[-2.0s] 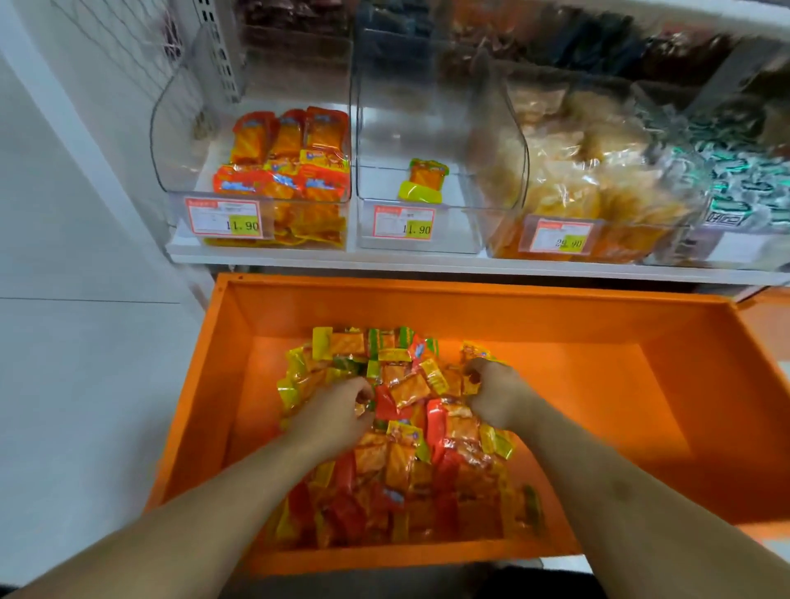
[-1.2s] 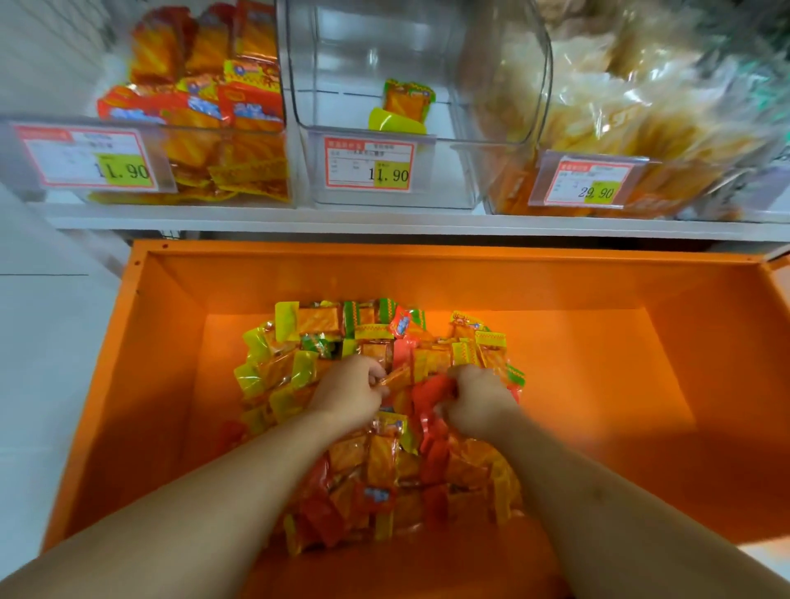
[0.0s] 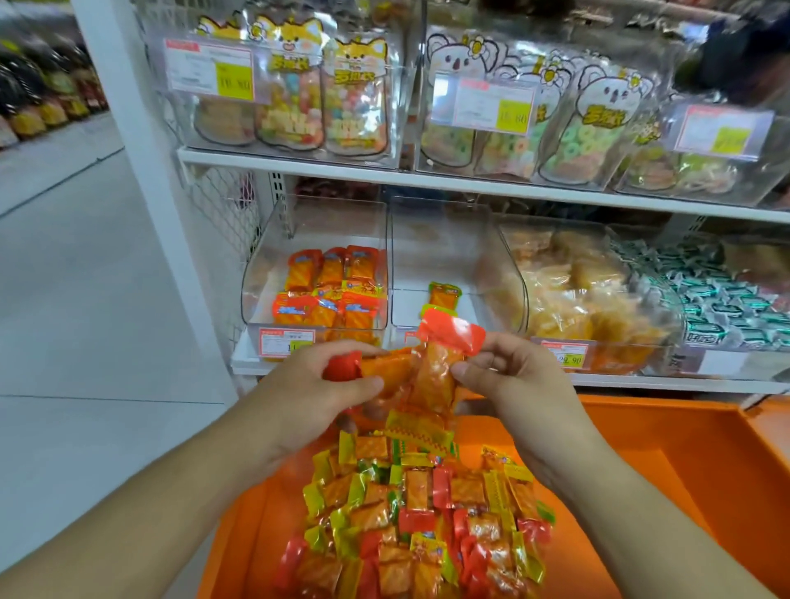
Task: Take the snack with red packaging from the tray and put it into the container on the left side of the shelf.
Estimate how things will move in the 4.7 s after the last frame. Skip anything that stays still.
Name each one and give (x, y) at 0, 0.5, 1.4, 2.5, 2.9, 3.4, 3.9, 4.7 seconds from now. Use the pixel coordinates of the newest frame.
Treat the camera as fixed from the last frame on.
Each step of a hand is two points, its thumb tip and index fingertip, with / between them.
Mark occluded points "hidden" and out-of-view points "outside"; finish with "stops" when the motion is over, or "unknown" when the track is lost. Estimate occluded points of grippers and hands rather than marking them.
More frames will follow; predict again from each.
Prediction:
red and yellow snack packet: (385, 371) (388, 360) (420, 369) (405, 403) (413, 398) (376, 423) (385, 365) (332, 273)
red and yellow snack packet: (434, 377) (428, 364) (471, 345) (437, 365) (418, 364) (405, 368) (418, 351) (333, 268)
left hand: (381, 382)/(388, 356) (379, 365)/(395, 368) (412, 400)/(419, 349) (404, 394)/(415, 356) (399, 376)/(397, 353) (390, 370)/(385, 359) (395, 389)/(400, 379) (275, 289)/(264, 248)
right hand: (453, 370)/(468, 375) (447, 366)/(457, 357) (463, 364)/(458, 343) (425, 384)/(453, 300) (442, 371)/(441, 350) (401, 403)/(412, 390) (415, 386)/(421, 371) (330, 290)/(357, 289)

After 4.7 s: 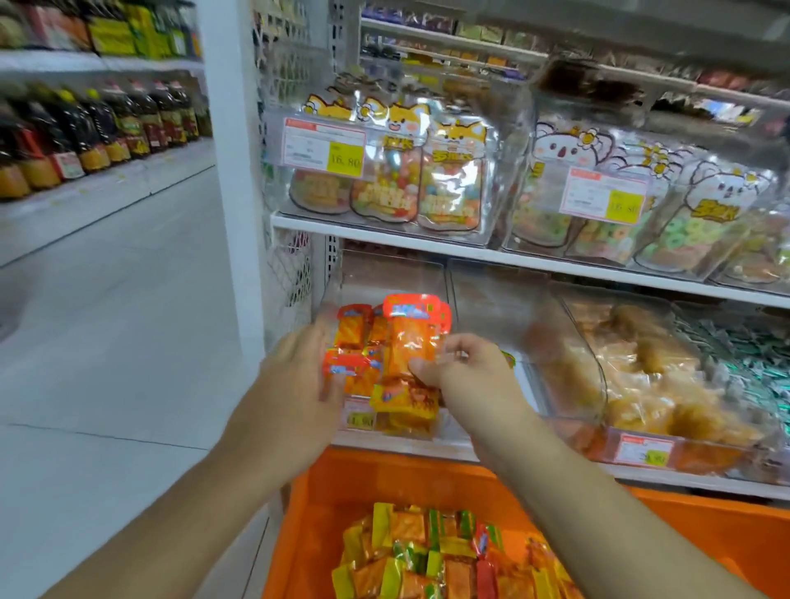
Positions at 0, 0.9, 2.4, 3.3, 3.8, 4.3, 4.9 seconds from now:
red and yellow snack packet: (409, 347) (353, 312) stops
red and yellow snack packet: (416, 346) (354, 313) hidden hidden hidden hidden hidden
red and yellow snack packet: (459, 578) (459, 578) (459, 578) (467, 578) (458, 529) (488, 537) (446, 502)
red and yellow snack packet: hidden hidden (516, 596) (515, 574) (529, 554) (557, 534) (529, 499)
left hand: (352, 363)/(342, 316) (328, 371)/(316, 297) outside/(433, 587) (471, 593)/(463, 580) (462, 543)/(462, 519) (494, 581)/(513, 522) (457, 502)/(447, 461)
right hand: (405, 365)/(431, 365) (353, 318)/(375, 320) outside/(520, 596) outside/(528, 588) (534, 556)/(532, 554) (558, 551)/(542, 533) (532, 499)/(524, 492)

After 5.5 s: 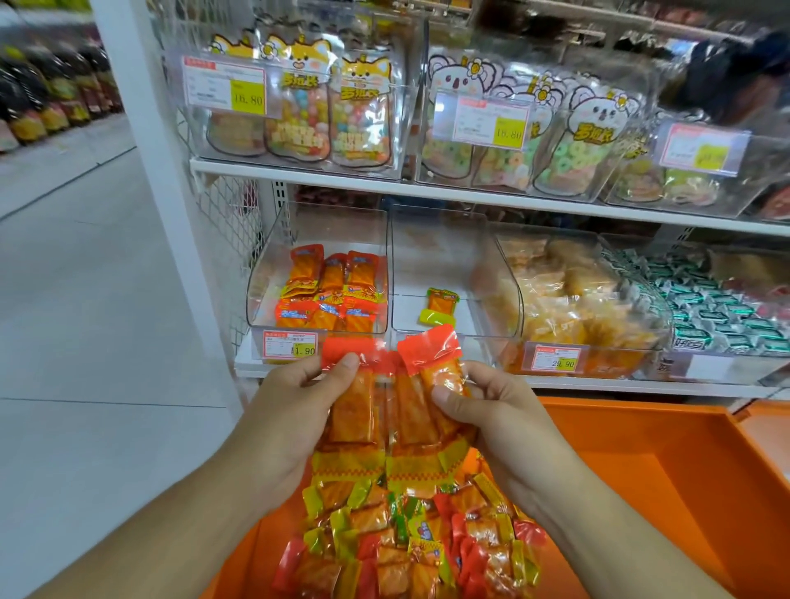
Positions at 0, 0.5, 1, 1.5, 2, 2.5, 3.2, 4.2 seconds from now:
red and yellow snack packet: (352, 408) (382, 400) (390, 396) (385, 392) (423, 397) (407, 392) (303, 283) (337, 263)
red and yellow snack packet: (432, 398) (421, 392) (416, 396) (404, 387) (427, 394) (410, 390) (309, 280) (338, 258)
left hand: (357, 352)/(366, 352) (401, 425)/(403, 390) (413, 398)/(411, 369) (415, 412)/(405, 342) (426, 413)/(398, 345) (401, 405)/(401, 377) (273, 277)/(266, 255) (265, 302)/(264, 276)
right hand: (436, 394)/(427, 381) (420, 389)/(409, 384) (423, 377)/(400, 406) (393, 398)/(406, 389) (431, 378)/(421, 376) (414, 384)/(416, 377) (303, 276)/(319, 278) (334, 246)/(346, 255)

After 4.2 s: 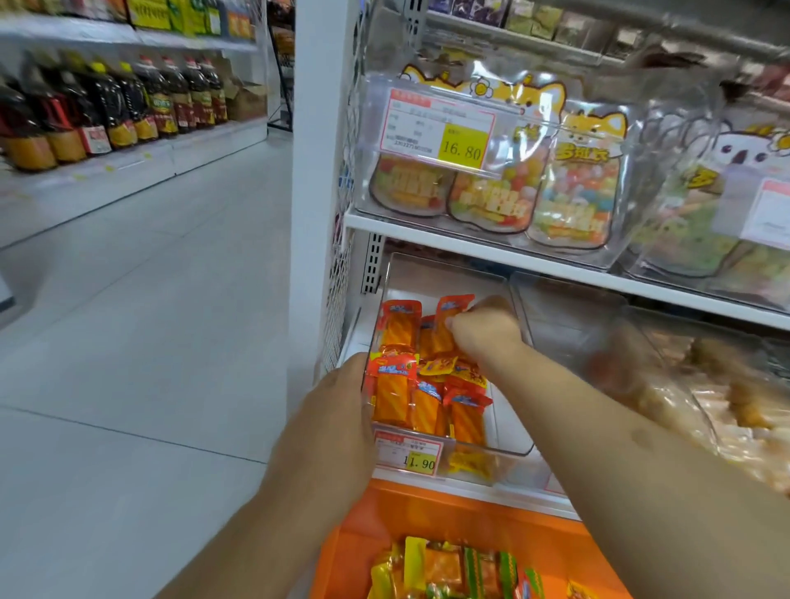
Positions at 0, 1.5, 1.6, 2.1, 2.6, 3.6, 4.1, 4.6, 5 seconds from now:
left hand: (385, 393)/(386, 357) (395, 395)/(381, 351) (393, 394)/(380, 349) (392, 396)/(380, 349) (390, 390)/(378, 349) outside outside outside outside
right hand: (447, 314)/(458, 327) (415, 399)/(418, 374) (413, 418)/(417, 378) (418, 410)/(419, 370) (404, 407)/(422, 342) outside outside outside outside

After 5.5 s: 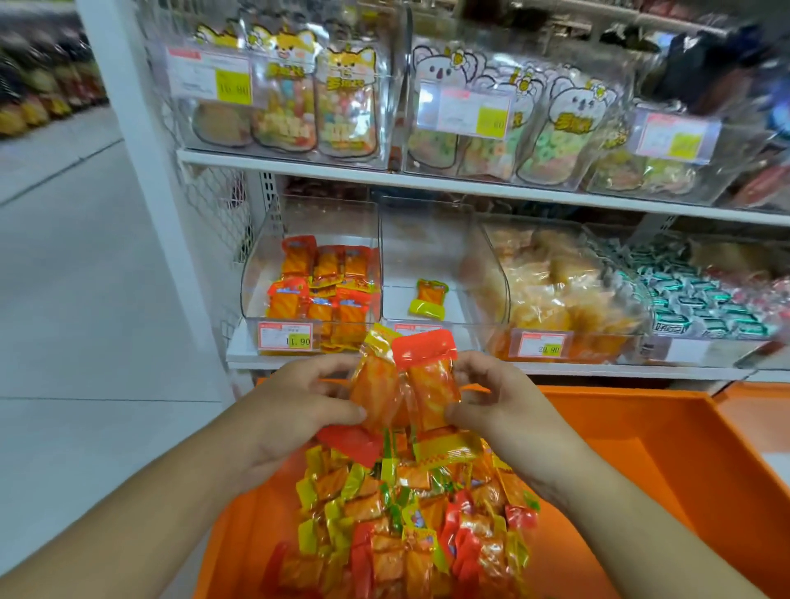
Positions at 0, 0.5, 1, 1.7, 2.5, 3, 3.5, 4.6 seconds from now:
red and yellow snack packet: (372, 393) (351, 376) (385, 387) (359, 338) (326, 294) (325, 289) (320, 301) (322, 303)
red and yellow snack packet: (432, 393) (409, 373) (398, 384) (361, 334) (329, 291) (327, 288) (322, 301) (324, 303)
left hand: (363, 421)/(378, 374) (359, 360)/(368, 350) (376, 396)/(389, 360) (359, 359)/(370, 346) (334, 289)/(323, 275) (327, 292)/(318, 270) (319, 299)/(303, 280) (331, 312)/(330, 282)
right hand: (445, 415)/(456, 392) (432, 372)/(415, 349) (403, 399)/(404, 352) (403, 428)/(372, 366) (387, 336)/(391, 308) (386, 307)/(388, 257) (373, 321)/(365, 269) (377, 321)/(365, 269)

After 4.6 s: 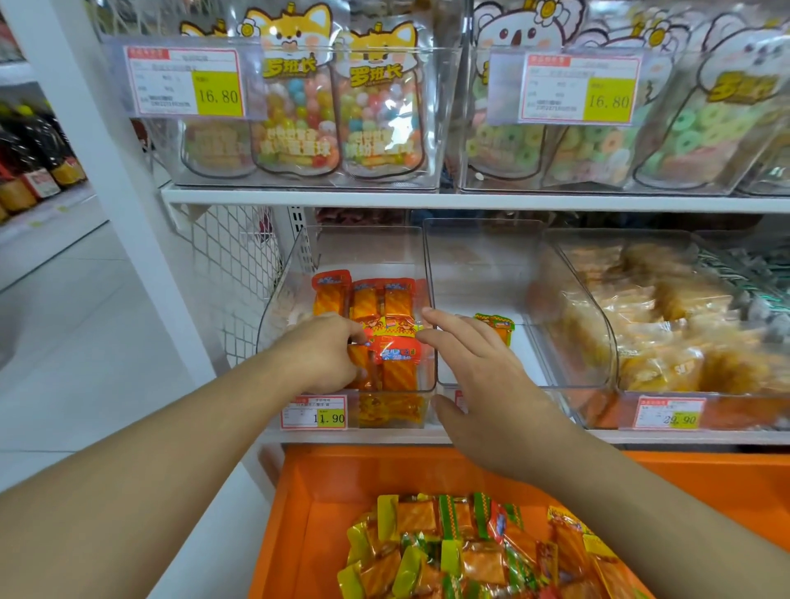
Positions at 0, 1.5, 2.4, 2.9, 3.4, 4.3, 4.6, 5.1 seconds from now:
red and yellow snack packet: hidden outside (476, 579) (451, 487) (452, 468) (422, 486) (425, 477) (439, 501)
red and yellow snack packet: hidden outside (548, 580) (503, 492) (473, 464) (568, 509) (574, 523) (522, 522)
left hand: (371, 371)/(368, 330) outside (450, 576)/(453, 554) (415, 559)/(454, 519) (432, 504)/(433, 455) (377, 480)/(399, 457) (370, 484)/(399, 453) (422, 495)/(417, 430)
right hand: (433, 391)/(413, 322) outside (557, 512)/(568, 510) (499, 596)/(479, 594) (530, 542)/(508, 516) (590, 500)/(559, 476) (589, 512)/(580, 505) (540, 516)/(521, 494)

